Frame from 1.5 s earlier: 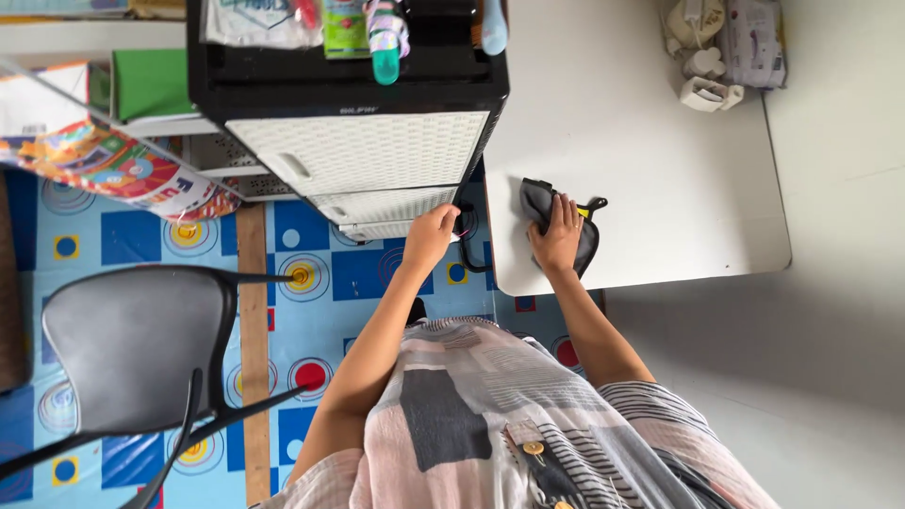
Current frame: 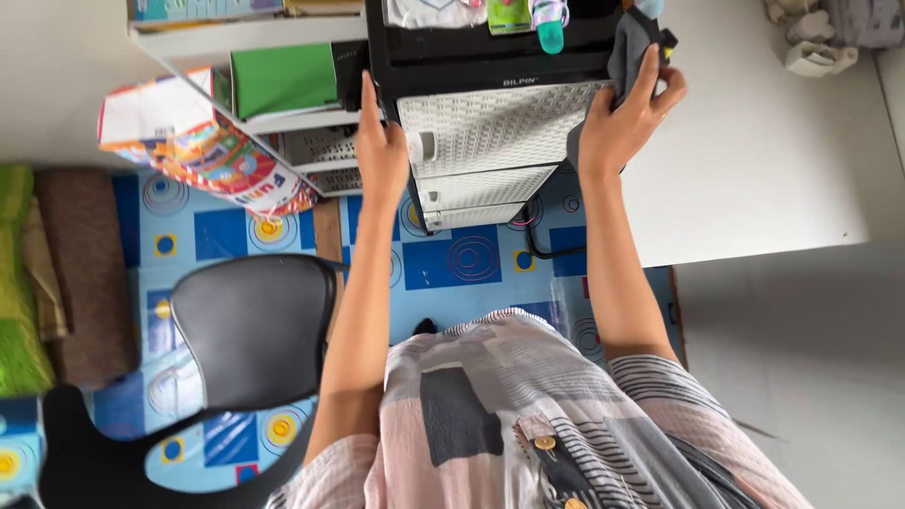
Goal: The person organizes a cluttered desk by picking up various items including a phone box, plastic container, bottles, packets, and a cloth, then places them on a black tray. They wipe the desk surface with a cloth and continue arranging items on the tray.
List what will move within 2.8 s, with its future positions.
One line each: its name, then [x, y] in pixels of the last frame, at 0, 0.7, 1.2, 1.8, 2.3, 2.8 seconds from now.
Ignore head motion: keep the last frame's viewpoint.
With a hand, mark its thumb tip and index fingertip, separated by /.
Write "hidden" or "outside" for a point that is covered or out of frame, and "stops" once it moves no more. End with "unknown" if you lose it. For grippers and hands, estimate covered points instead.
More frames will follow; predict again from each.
dark gray cloth: [631, 64] [449, 120] [441, 87] [469, 79] [550, 102] [664, 185]
patterned bottle with teal cap: [549, 18] [549, 18] [549, 18] outside [545, 3] [545, 3]
left hand: [391, 129]/[361, 74] [375, 128]/[368, 74] [468, 124]/[437, 71] [479, 102]/[464, 66] [551, 141]/[541, 110] [646, 190]/[652, 171]
right hand: [622, 98]/[655, 47] [441, 138]/[442, 77] [467, 56]/[451, 25] [531, 26]/outside [560, 93]/[570, 29] [700, 147]/[705, 134]

